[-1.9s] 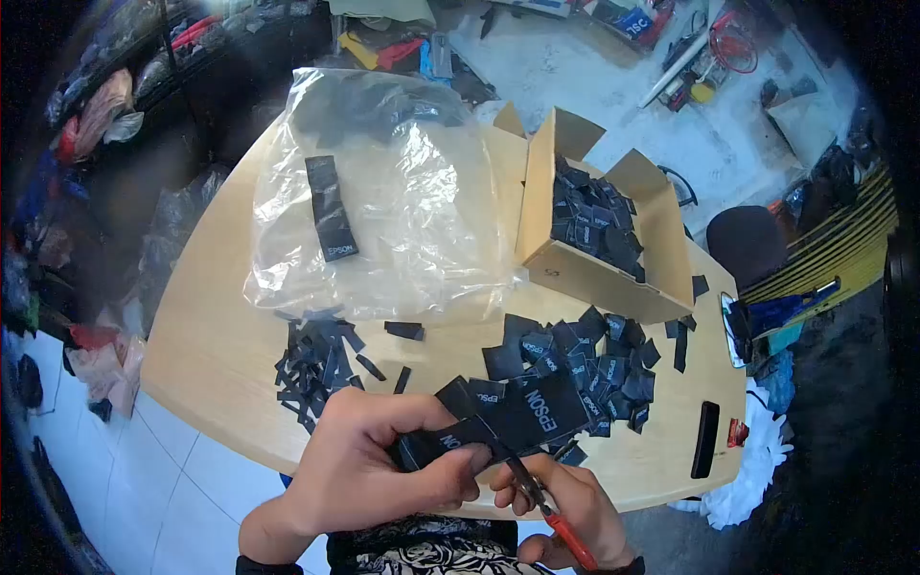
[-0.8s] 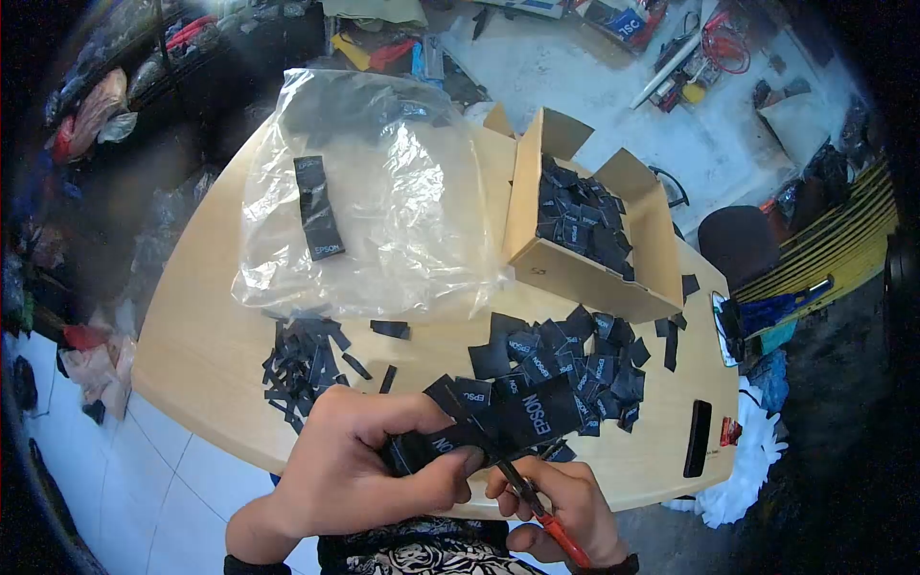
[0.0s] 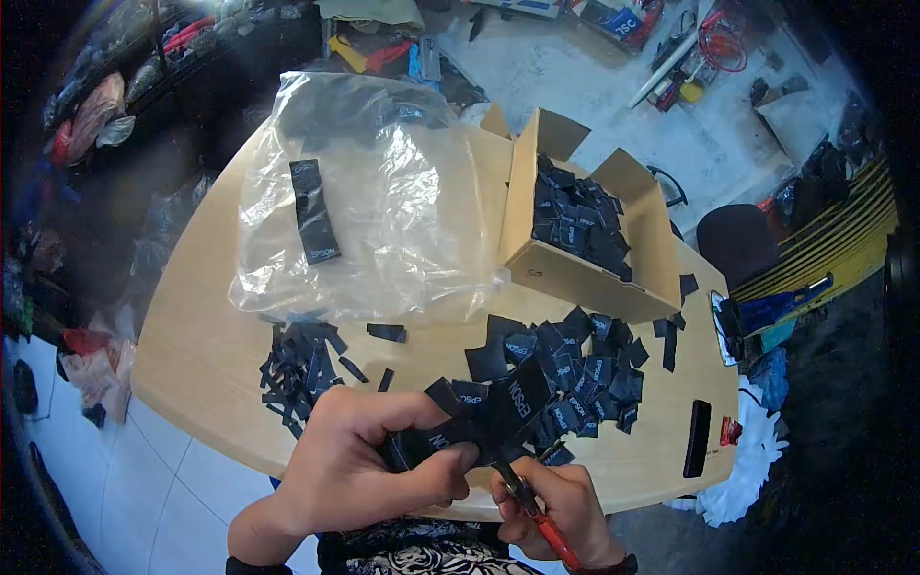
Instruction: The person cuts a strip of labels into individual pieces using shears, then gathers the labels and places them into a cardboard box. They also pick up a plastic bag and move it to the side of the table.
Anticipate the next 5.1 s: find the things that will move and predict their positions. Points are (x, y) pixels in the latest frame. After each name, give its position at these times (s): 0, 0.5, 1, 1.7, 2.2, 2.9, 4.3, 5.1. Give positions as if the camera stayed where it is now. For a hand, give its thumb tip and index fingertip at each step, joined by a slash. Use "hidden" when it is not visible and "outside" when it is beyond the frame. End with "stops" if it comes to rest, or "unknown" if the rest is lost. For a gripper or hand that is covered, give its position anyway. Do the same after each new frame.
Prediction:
orange-handled shears: (517, 487) (516, 487) (516, 486) (513, 485) (487, 477) (459, 470) (634, 434) (662, 462)
black Epson label strip: (460, 431) (438, 440) (431, 443) (428, 441) (389, 425) (344, 422) (538, 463) (569, 482)
left hand: (463, 459)/(462, 447) (465, 461)/(453, 453) (464, 460)/(452, 453) (455, 458)/(449, 453) (418, 440)/(404, 443) (366, 435)/(364, 441) (426, 366)/(424, 355) (476, 403)/(466, 359)
right hand: (498, 509)/(503, 495) (481, 515)/(506, 498) (479, 526)/(507, 496) (477, 525)/(501, 485) (448, 505)/(463, 470) (419, 490)/(453, 480) (588, 465)/(602, 437) (619, 486)/(634, 458)

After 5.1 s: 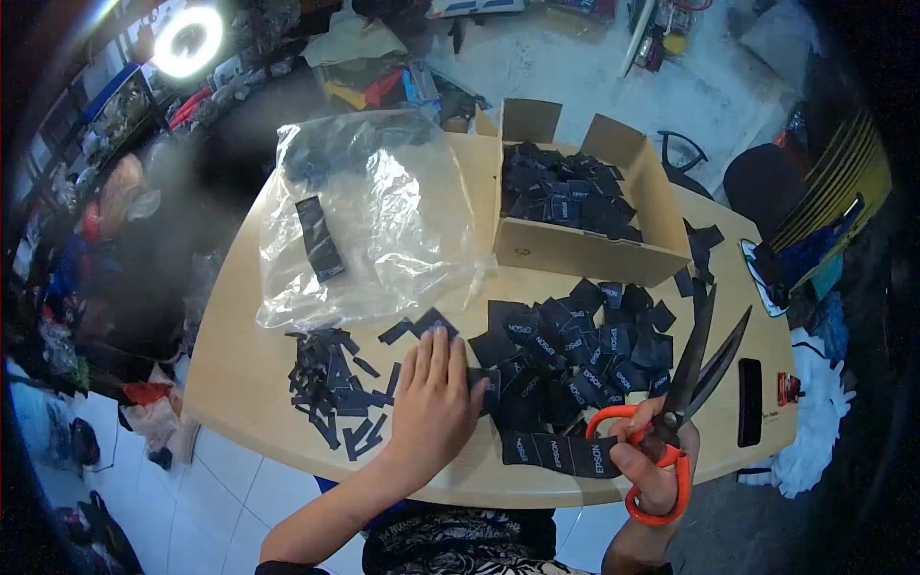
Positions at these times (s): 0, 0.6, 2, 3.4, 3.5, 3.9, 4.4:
orange-handled shears: (668, 424) (683, 464) (480, 437) (462, 454) stops
black Epson label strip: (561, 453) (589, 489) (376, 380) (390, 402) (387, 402) (378, 410) (363, 415)
left hand: (476, 384)/(457, 341) (543, 403)/(540, 366) (366, 396)/(382, 401) (383, 431)/(373, 433) stops
right hand: (618, 455)/(636, 422) (633, 488)/(651, 459) (446, 469)/(468, 425) (435, 507)/(450, 458) (434, 504)/(450, 459) (425, 504)/(451, 457) (432, 496)/(449, 451)

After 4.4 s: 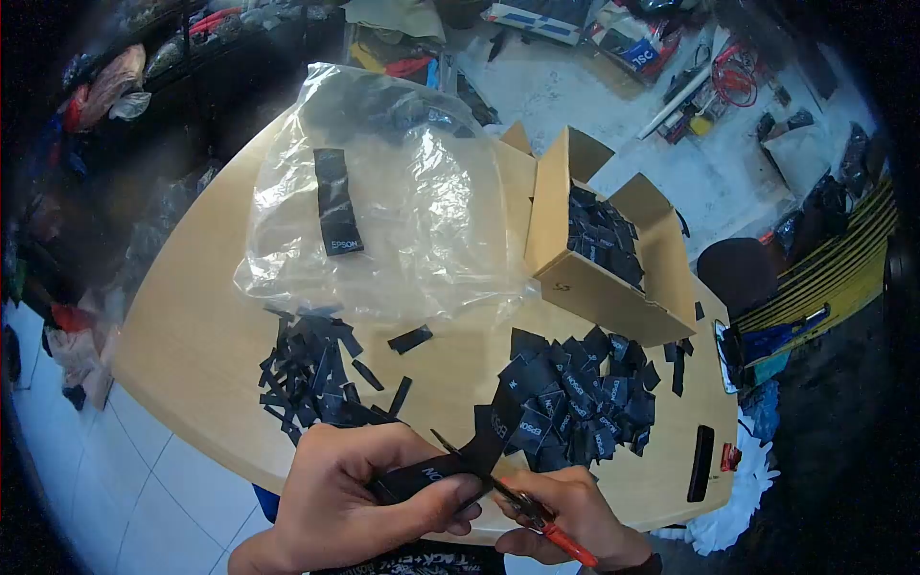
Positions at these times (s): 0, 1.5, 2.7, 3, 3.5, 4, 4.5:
orange-handled shears: (523, 506) (561, 460) (539, 469) (524, 484) stops
black Epson label strip: (440, 466) (480, 494) (456, 410) (477, 436) (484, 446) (484, 449) (477, 446)
left hand: (467, 485)/(451, 484) (507, 506)/(510, 434) (435, 434)/(440, 427) (454, 451)/(444, 450) stops
right hand: (484, 550)/(495, 498) (505, 494)/(524, 466) (506, 539)/(512, 454) (500, 567)/(506, 478) (501, 562)/(507, 487) (496, 557)/(510, 496) (488, 538)/(498, 488)

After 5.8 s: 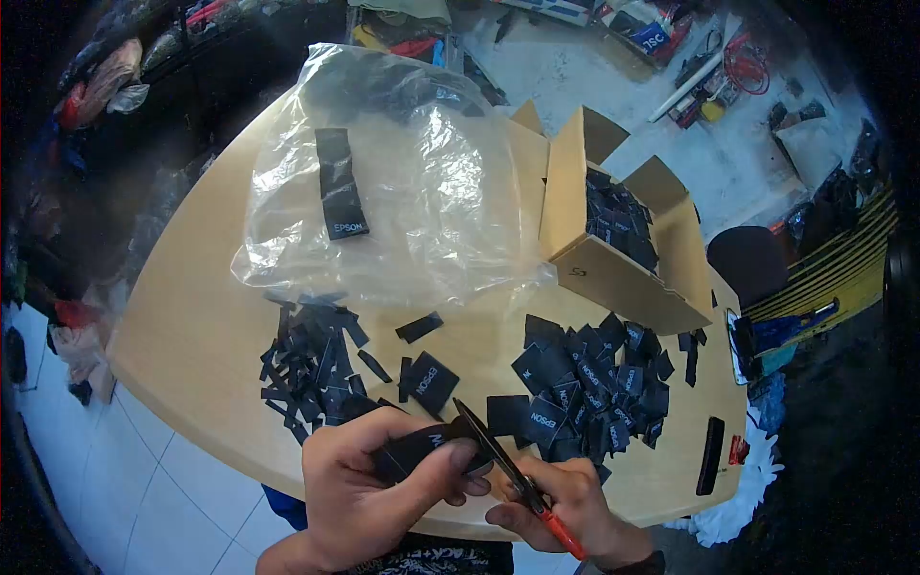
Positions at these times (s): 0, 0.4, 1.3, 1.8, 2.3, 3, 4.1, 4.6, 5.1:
orange-handled shears: (525, 487) (587, 448) (611, 443) (596, 450) (617, 443) (573, 467) (543, 479) stops
black Epson label strip: (424, 448) (474, 460) (494, 491) (489, 478) (498, 450) (469, 430) (478, 446) stops
left hand: (456, 446)/(444, 443) (501, 474)/(501, 448) (498, 495)/(512, 471) (505, 498)/(497, 477) (505, 472)/(503, 439) (470, 446)/(470, 428) (484, 454)/(472, 449) stops
right hand: (482, 521)/(506, 486) (536, 496)/(553, 467) (531, 484)/(568, 444) (527, 485)/(551, 453) (538, 466)/(570, 435) (524, 545)/(537, 465) (498, 556)/(513, 461) stops

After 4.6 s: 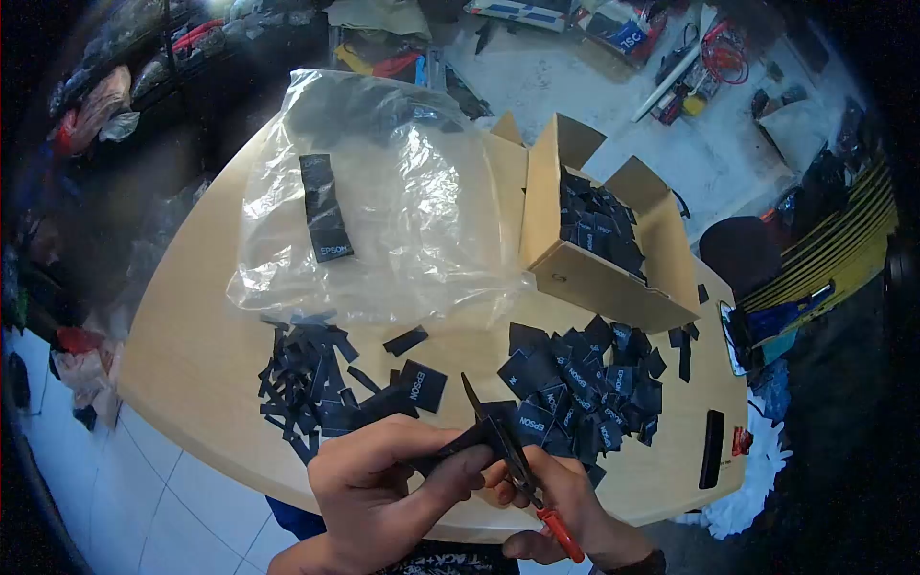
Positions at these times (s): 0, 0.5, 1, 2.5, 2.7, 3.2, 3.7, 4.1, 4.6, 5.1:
orange-handled shears: (523, 477) (525, 479) (528, 479) (532, 479) (533, 480) (534, 482) (534, 482) (531, 481) (527, 481) (502, 484)
black Epson label strip: (456, 446) (456, 448) (459, 449) (463, 449) (463, 449) (464, 455) (461, 457) (455, 454) (448, 453) (410, 453)
left hand: (462, 453)/(453, 447) (463, 453)/(452, 449) (468, 456)/(455, 449) (473, 456)/(460, 449) (470, 455)/(460, 452) (470, 457)/(458, 458) (470, 463)/(456, 461) (464, 457)/(451, 458) (456, 456)/(443, 454) (416, 455)/(407, 451)
right hand: (486, 552)/(496, 463) (489, 555)/(495, 464) (488, 554)/(495, 466) (490, 547)/(499, 466) (491, 543)/(501, 472) (491, 535)/(503, 477) (492, 528)/(501, 478) (489, 521)/(502, 476) (485, 518)/(498, 473) (459, 515)/(474, 480)

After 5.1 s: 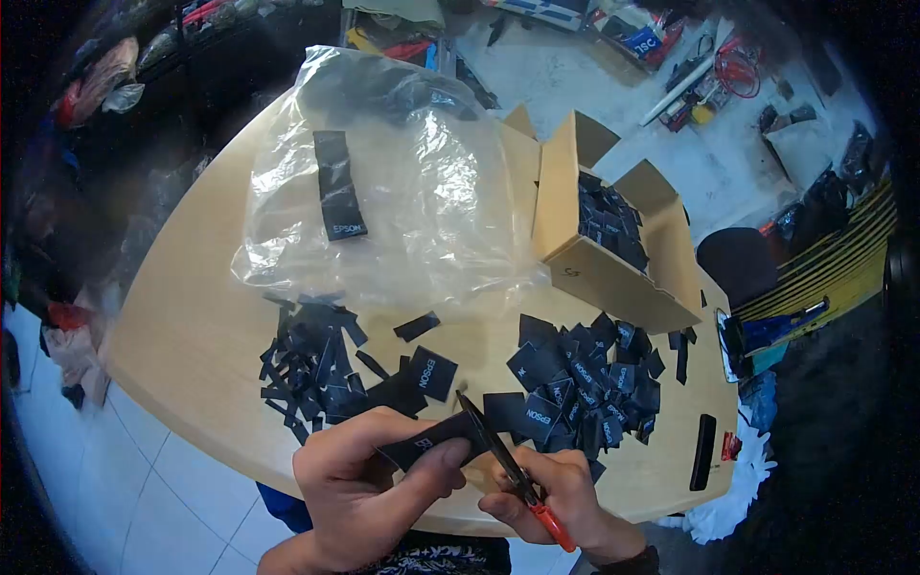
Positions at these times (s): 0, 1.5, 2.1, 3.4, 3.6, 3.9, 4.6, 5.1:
orange-handled shears: (517, 476) (655, 452) (661, 443) (665, 440) (664, 441) (660, 432) (728, 435) (661, 469)
black Epson label strip: (338, 185) (338, 185) (338, 185) (338, 185) (340, 184) (330, 178) (540, 461) (506, 470)
single black Epson label: (433, 374) (485, 383) (547, 394) hidden hidden hidden hidden hidden
left hand: (439, 445)/(429, 441) (484, 448)/(494, 409) (416, 424)/(419, 378) (340, 193)/(363, 172) (343, 150)/(302, 157) (338, 161)/(325, 157) (607, 489)/(602, 455) (558, 530)/(551, 491)
right hand: (474, 508)/(488, 472) (688, 510)/(621, 456) (677, 485)/(613, 452) (677, 470)/(621, 455) (679, 472)/(624, 455) (649, 450)/(622, 446) (674, 499)/(669, 459) (582, 524)/(615, 473)

